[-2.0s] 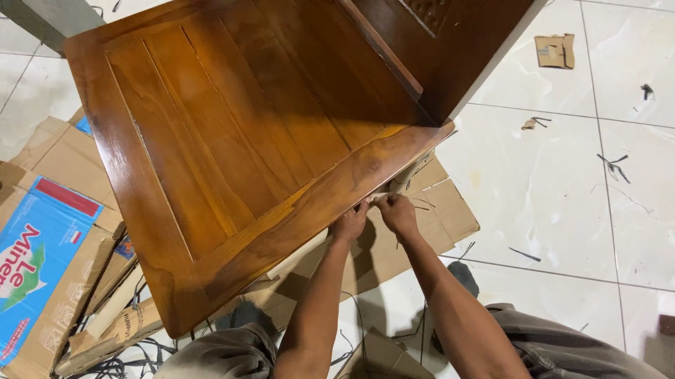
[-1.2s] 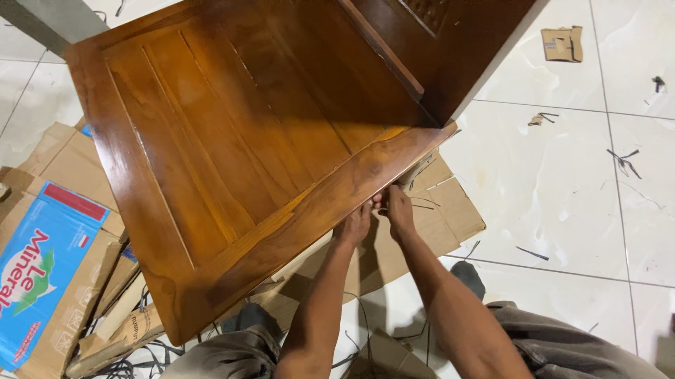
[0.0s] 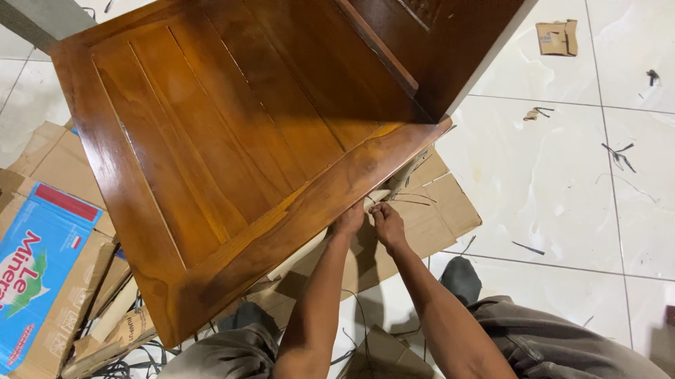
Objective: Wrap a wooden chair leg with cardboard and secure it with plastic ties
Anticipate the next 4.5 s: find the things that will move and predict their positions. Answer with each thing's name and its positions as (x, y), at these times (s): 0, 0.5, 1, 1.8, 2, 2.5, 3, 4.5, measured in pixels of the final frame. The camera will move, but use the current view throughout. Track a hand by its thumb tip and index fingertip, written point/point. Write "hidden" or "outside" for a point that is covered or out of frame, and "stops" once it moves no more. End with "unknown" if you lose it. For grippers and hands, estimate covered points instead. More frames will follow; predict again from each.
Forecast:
left hand: (358, 204)/(362, 191) (366, 204)/(360, 194) (366, 209)/(359, 201) (364, 206)/(370, 201) (363, 209)/(370, 205) (362, 200)/(365, 197) (373, 207)/(369, 199) (359, 201)/(357, 200)
right hand: (373, 207)/(370, 212) (378, 213)/(380, 215) (376, 210)/(378, 207) (378, 208)/(378, 206) (375, 205)/(383, 206) (375, 204)/(373, 208) (377, 206)/(375, 204) (367, 207)/(367, 202)

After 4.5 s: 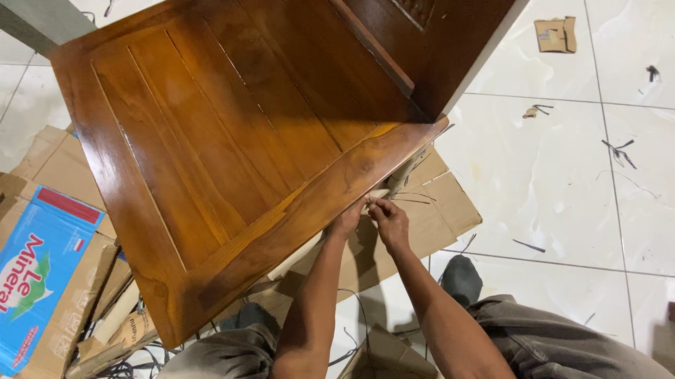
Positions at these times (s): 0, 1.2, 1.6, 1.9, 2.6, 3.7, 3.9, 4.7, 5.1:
left hand: (362, 200)/(361, 200) (360, 202)/(364, 194) (362, 202)/(363, 195) (359, 205)/(362, 197) (366, 204)/(356, 195) (358, 208)/(355, 200) (357, 204)/(353, 197) (335, 223)/(348, 213) (327, 250)/(335, 245)
right hand: (371, 206)/(371, 202) (373, 203)/(373, 200) (371, 205)/(371, 202) (371, 205)/(371, 203) (370, 205)/(371, 202) (374, 218)/(372, 219) (370, 223)/(369, 224) (365, 278)/(367, 278) (352, 280)/(356, 278)

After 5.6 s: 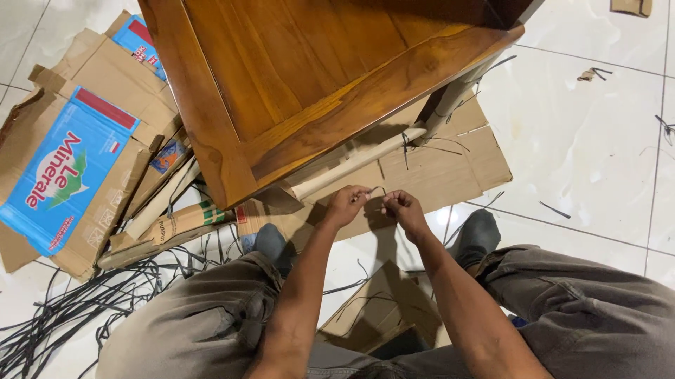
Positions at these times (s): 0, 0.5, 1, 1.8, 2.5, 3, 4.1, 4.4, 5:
black plastic tie: (380, 189) (378, 191) (381, 193) (378, 184) (386, 175) (381, 171) (380, 177) (380, 172) (373, 168)
left hand: (367, 198)/(370, 191) (360, 187)/(364, 182) (372, 190)/(368, 177) (372, 178)/(366, 160) (368, 160)/(362, 166) (370, 161)/(363, 155) (364, 166)/(367, 155) (366, 166)/(366, 161) (370, 176)/(362, 170)
right hand: (385, 200)/(385, 199) (396, 198)/(397, 202) (391, 192)/(386, 188) (384, 192)/(385, 198) (391, 184)/(390, 189) (382, 171)/(382, 169) (377, 182)/(373, 187) (377, 176)/(373, 180) (381, 142)/(380, 151)

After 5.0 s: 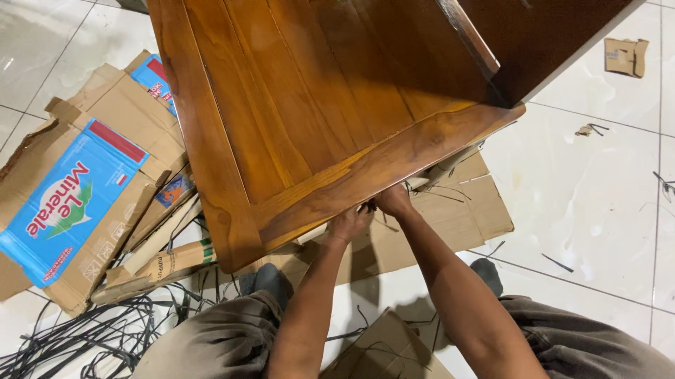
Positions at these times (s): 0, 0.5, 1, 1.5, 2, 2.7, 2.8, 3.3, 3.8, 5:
black plastic tie: (371, 206) (381, 199) (385, 213) (378, 213) (376, 213) (373, 207) (373, 207) (376, 209) (380, 205) (382, 194)
left hand: (368, 212)/(360, 205) (362, 210)/(361, 201) (364, 206)/(364, 200) (370, 209)/(367, 203) (368, 204)/(363, 207) (356, 201)/(360, 194) (355, 200)/(360, 193) (376, 197)/(367, 192) (383, 201)/(379, 196) (380, 206)/(374, 204)
right hand: (380, 183)/(378, 191) (401, 177)/(393, 180) (394, 223)/(390, 228) (385, 223)/(381, 215) (374, 222)/(373, 205) (378, 216)/(378, 223) (379, 217)/(378, 223) (380, 224)/(377, 225) (379, 214)/(382, 218) (383, 207)/(383, 203)

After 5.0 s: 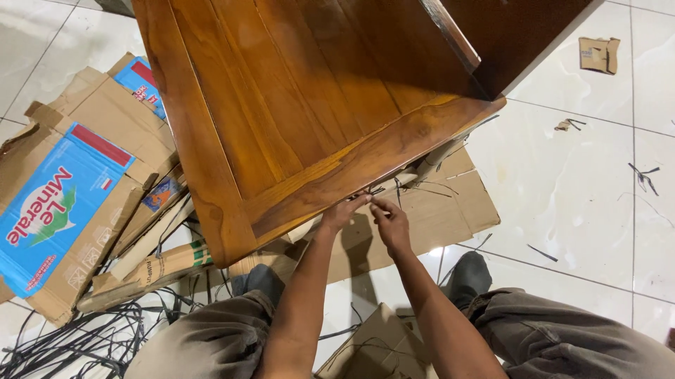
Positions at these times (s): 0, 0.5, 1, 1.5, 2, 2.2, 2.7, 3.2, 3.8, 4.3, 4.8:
left hand: (368, 206)/(363, 203) (364, 200)/(367, 191) (358, 208)/(367, 198) (354, 206)/(362, 201) (349, 197)/(356, 187) (355, 197)/(361, 193) (345, 202)/(360, 199) (356, 200)/(361, 198) (366, 200)/(362, 202) (348, 202)/(359, 189) (348, 200)/(346, 194)

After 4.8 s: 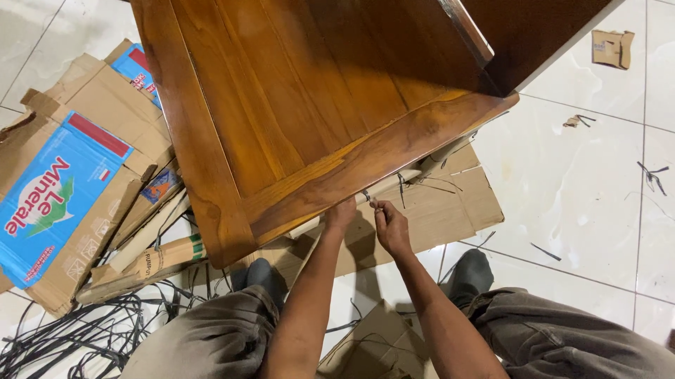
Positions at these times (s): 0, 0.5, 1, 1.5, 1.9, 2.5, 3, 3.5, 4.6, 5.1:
left hand: (349, 195)/(348, 189) (352, 196)/(357, 183) (348, 193)/(360, 182) (353, 199)/(359, 195) (349, 194)/(357, 190) (347, 197)/(352, 188) (358, 199)/(353, 201) (350, 200)/(357, 195) (349, 208)/(366, 199) (352, 202)/(361, 197)
right hand: (377, 212)/(371, 208) (380, 201)/(375, 193) (365, 197)/(363, 196) (370, 193)/(368, 197) (370, 195)/(373, 199) (367, 198)/(367, 198) (374, 193)/(370, 197) stops

